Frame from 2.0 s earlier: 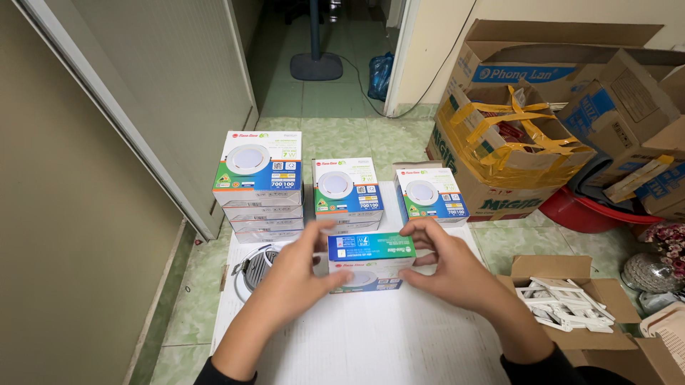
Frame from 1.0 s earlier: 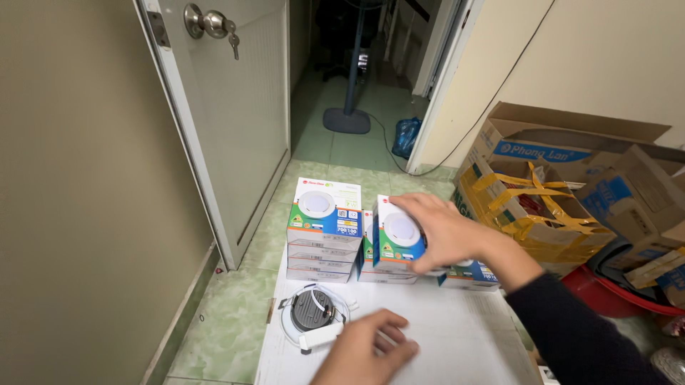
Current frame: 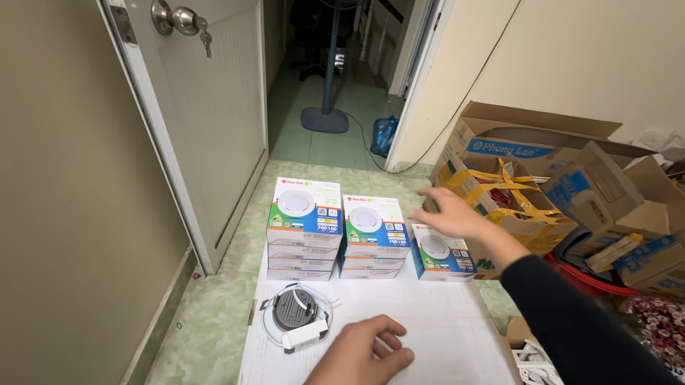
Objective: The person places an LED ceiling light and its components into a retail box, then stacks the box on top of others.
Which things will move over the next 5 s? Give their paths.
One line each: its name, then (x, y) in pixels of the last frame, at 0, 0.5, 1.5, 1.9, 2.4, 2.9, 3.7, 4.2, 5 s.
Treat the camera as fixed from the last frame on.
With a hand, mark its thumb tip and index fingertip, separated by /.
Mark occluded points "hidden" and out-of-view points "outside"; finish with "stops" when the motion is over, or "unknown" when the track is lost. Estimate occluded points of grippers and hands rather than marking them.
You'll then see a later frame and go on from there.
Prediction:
round white LED ceiling light with attached driver: (295, 311) (295, 311) (299, 311) (301, 313) (311, 311) (329, 321) (433, 271) (426, 275) (435, 291)
left hand: (414, 355)/(406, 339) (331, 349)/(341, 353) (275, 336)/(288, 300) (299, 348)/(286, 303) (312, 328)/(293, 327) (321, 307)/(313, 325) (404, 286)/(393, 259) (398, 291)/(388, 258) (384, 295)/(393, 279)
right hand: (408, 214)/(415, 190) (387, 310)/(377, 309) (360, 317)/(351, 297) (334, 352)/(320, 348) (365, 334)/(347, 333) (378, 329)/(368, 308) (459, 291)/(454, 263) (466, 297)/(466, 269) (476, 303)/(479, 293)

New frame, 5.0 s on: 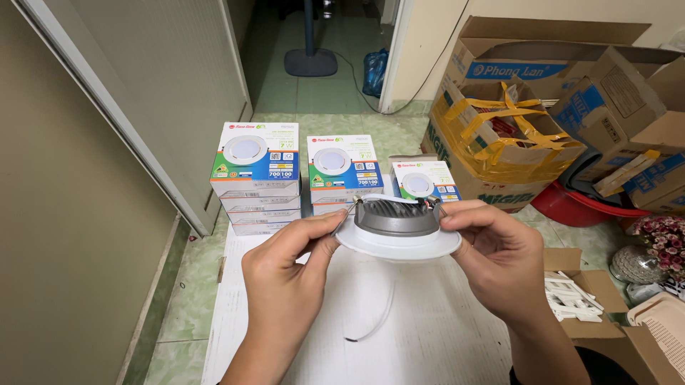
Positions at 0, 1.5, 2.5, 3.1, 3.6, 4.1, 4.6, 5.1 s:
round white LED ceiling light with attached driver: (397, 228) (385, 213) (400, 225) (409, 248) (413, 260) (415, 229) (405, 225) (370, 243)
left hand: (331, 237)/(339, 219) (343, 227)/(347, 234) (351, 240)/(351, 214) (386, 263)/(385, 228) (397, 272)/(399, 240) (364, 246)/(355, 215) (357, 243)/(345, 222) (365, 255)/(352, 238)
right hand: (443, 237)/(445, 226) (436, 219)/(426, 228) (437, 243)/(439, 204) (397, 263)/(399, 233) (391, 266)/(388, 233) (436, 252)/(445, 199) (449, 234)/(448, 202) (395, 257)/(395, 231)

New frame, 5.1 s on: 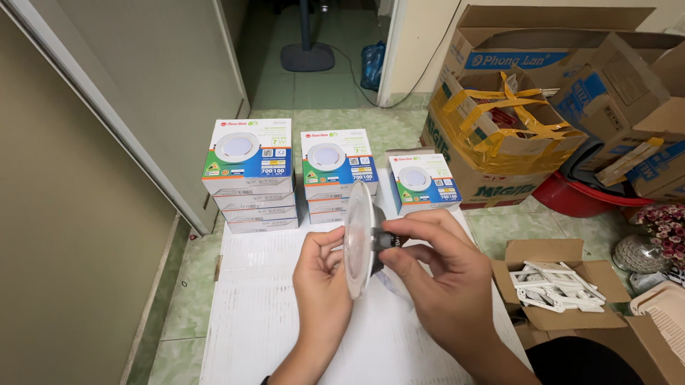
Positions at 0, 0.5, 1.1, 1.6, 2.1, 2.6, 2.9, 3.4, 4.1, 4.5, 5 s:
round white LED ceiling light with attached driver: (363, 238) (386, 220) (375, 207) (378, 218) (380, 218) (382, 211) (381, 211) (386, 222) (383, 223) (376, 221) (378, 202)
left hand: (359, 250)/(346, 234) (352, 243)/(336, 229) (342, 239)/(325, 206) (354, 244)/(337, 215) (358, 242)/(339, 217) (359, 247)/(328, 207) (359, 244)/(329, 198) (347, 233)/(341, 210) (338, 225)/(341, 234) (340, 233)/(324, 203) (341, 230)/(332, 220)
right hand: (386, 252)/(387, 226) (431, 226)/(425, 201) (404, 242)/(418, 204) (412, 229)/(417, 225) (416, 227)/(413, 217) (415, 245)/(426, 200) (423, 233)/(430, 189) (438, 218)/(432, 196) (447, 206)/(421, 217) (423, 228)/(421, 207) (417, 227)/(406, 227)

